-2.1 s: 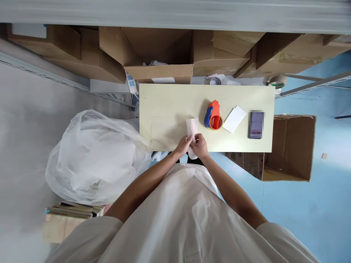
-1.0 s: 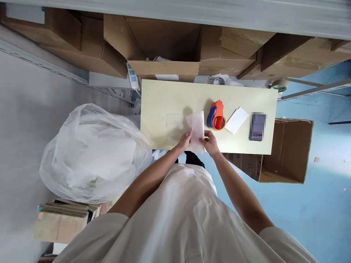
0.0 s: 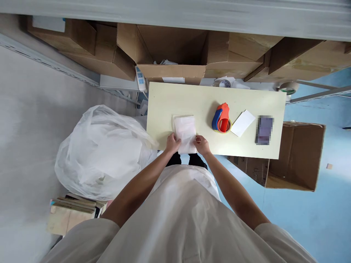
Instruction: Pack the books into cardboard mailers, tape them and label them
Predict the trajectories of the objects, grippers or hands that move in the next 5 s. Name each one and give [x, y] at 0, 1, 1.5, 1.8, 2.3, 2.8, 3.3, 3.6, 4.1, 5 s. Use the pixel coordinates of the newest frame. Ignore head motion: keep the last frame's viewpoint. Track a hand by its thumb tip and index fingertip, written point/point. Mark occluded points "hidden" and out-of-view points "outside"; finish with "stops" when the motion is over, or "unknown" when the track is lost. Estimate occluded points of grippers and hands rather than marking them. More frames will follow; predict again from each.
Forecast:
white foam pouch: [185, 133] [185, 133] [175, 119] [163, 100] stops
left hand: [179, 140]/[176, 134] [178, 138]/[177, 134] [169, 131]/[167, 127] unknown
right hand: [195, 143]/[195, 138] [193, 144]/[193, 136] [183, 130]/[185, 126] [171, 114]/[172, 107] [187, 135]/[190, 128] [200, 147]/[199, 143] [154, 192]/[154, 186] [127, 242]/[127, 236] unknown

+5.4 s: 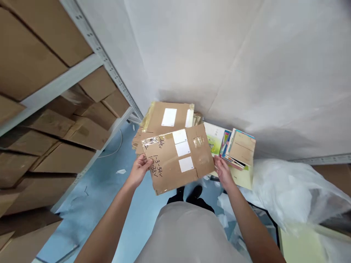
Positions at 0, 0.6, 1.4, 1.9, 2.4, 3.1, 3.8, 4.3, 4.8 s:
small cardboard mailer box with white labels: [178, 157] [301, 238] outside outside outside outside outside outside outside
left hand: [154, 159]/[153, 155] [284, 211]/[286, 188] outside outside outside outside outside outside outside
right hand: [218, 160]/[215, 157] outside outside outside outside outside outside outside outside

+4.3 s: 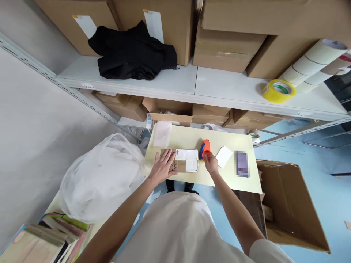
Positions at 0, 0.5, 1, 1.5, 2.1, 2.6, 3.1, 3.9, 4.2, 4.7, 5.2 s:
small cardboard mailer box with white labels: [184, 161] [180, 164] [182, 168] [183, 167] [182, 165] [182, 165] [182, 165] [182, 165] [182, 165] [184, 162] [182, 159]
orange and blue tape dispenser: [205, 150] [208, 142] [195, 155] [194, 159] [196, 159] [196, 160] [194, 160] [196, 165] [197, 165] [197, 164] [216, 163]
left hand: [177, 172]/[176, 155] [177, 176]/[176, 157] [178, 175]/[178, 156] [174, 175]/[179, 162] [178, 153]/[181, 155] [181, 154]/[182, 156] [179, 155]/[179, 158] [166, 162]/[168, 163] [165, 160]/[167, 158] [175, 173]/[179, 150] [171, 170]/[174, 149]
right hand: [204, 154]/[203, 155] [211, 146]/[212, 153] [196, 153]/[204, 162] [195, 156]/[203, 164] [197, 157]/[206, 163] [198, 157]/[206, 163] [196, 158]/[205, 164] [197, 163]/[207, 168] [197, 163]/[208, 168] [198, 162]/[207, 167] [219, 161]/[227, 166]

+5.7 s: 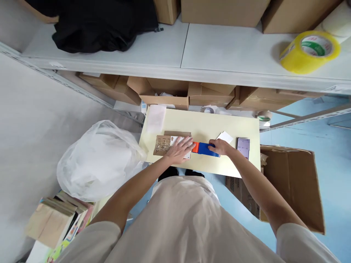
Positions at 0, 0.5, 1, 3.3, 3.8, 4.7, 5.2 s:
small cardboard mailer box with white labels: [172, 145] [169, 144] [167, 146] [172, 151] [172, 155] [161, 146] [168, 147]
orange and blue tape dispenser: [206, 149] [205, 149] [202, 145] [202, 156] stops
left hand: [189, 159]/[196, 144] [185, 158]/[191, 146] [185, 160]/[188, 141] [158, 149]/[156, 144] [163, 160]/[170, 155] [163, 154]/[158, 135] [162, 152]/[161, 146]
right hand: [207, 147]/[210, 147] [203, 148]/[212, 147] [204, 147]/[210, 149] [190, 157]/[191, 152] [177, 161]/[174, 159] [175, 158]/[173, 150] [179, 151]/[179, 150]

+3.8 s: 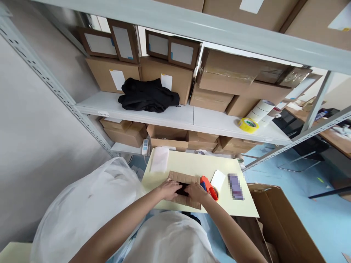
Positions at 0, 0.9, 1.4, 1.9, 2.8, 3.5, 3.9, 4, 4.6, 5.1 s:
white foam pouch: [160, 159] [160, 159] [160, 159] [160, 159] [160, 158] [159, 162] [182, 181] [184, 178] [188, 172] [186, 172]
small cardboard mailer box with white labels: [183, 190] [174, 180] [179, 181] [193, 184] [188, 181] [187, 179] [189, 179] [189, 176] stops
left hand: [177, 195]/[182, 190] [177, 188]/[171, 170] [176, 185]/[173, 181] [184, 191]/[177, 175] [160, 163]/[151, 162] [148, 166]/[150, 162] [174, 176]/[175, 177] [176, 174]/[178, 173] [182, 167]/[185, 165] [174, 174]/[173, 167]
right hand: [190, 194]/[186, 194] [191, 189]/[186, 182] [191, 184]/[189, 185] [203, 195]/[208, 182] [196, 193]/[207, 178] [195, 190]/[205, 176] [197, 190]/[205, 176] [196, 190]/[204, 175] [198, 189]/[204, 176] [204, 180]/[207, 174]

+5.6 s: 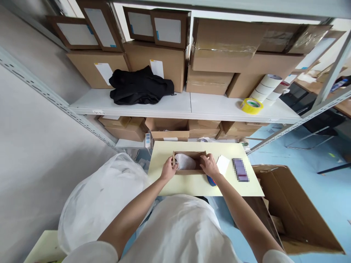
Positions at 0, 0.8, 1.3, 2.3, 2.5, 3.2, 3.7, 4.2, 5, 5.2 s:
small cardboard mailer box with white labels: [189, 163] [189, 165] [189, 164] [192, 168] [193, 170] [192, 172] [192, 172] [192, 172] [195, 171] [195, 170]
orange and blue tape dispenser: [211, 179] [211, 179] [211, 179] [219, 162] [215, 155] [201, 162] [206, 167] [201, 167] [209, 167] [227, 167]
left hand: [177, 165]/[175, 157] [179, 180]/[182, 166] [176, 168]/[174, 158] [190, 178]/[187, 166] [191, 180]/[188, 168] [188, 163]/[189, 164] [170, 168]/[169, 171] [177, 170]/[173, 168] [187, 181]/[189, 161] [185, 181]/[188, 161]
right hand: [203, 165]/[202, 156] [203, 177]/[201, 170] [202, 168]/[201, 157] [222, 170]/[221, 171] [221, 155]/[223, 162] [204, 156]/[211, 162] [208, 160]/[215, 167] [206, 162]/[212, 169] [211, 161]/[216, 169] [223, 163]/[229, 170]

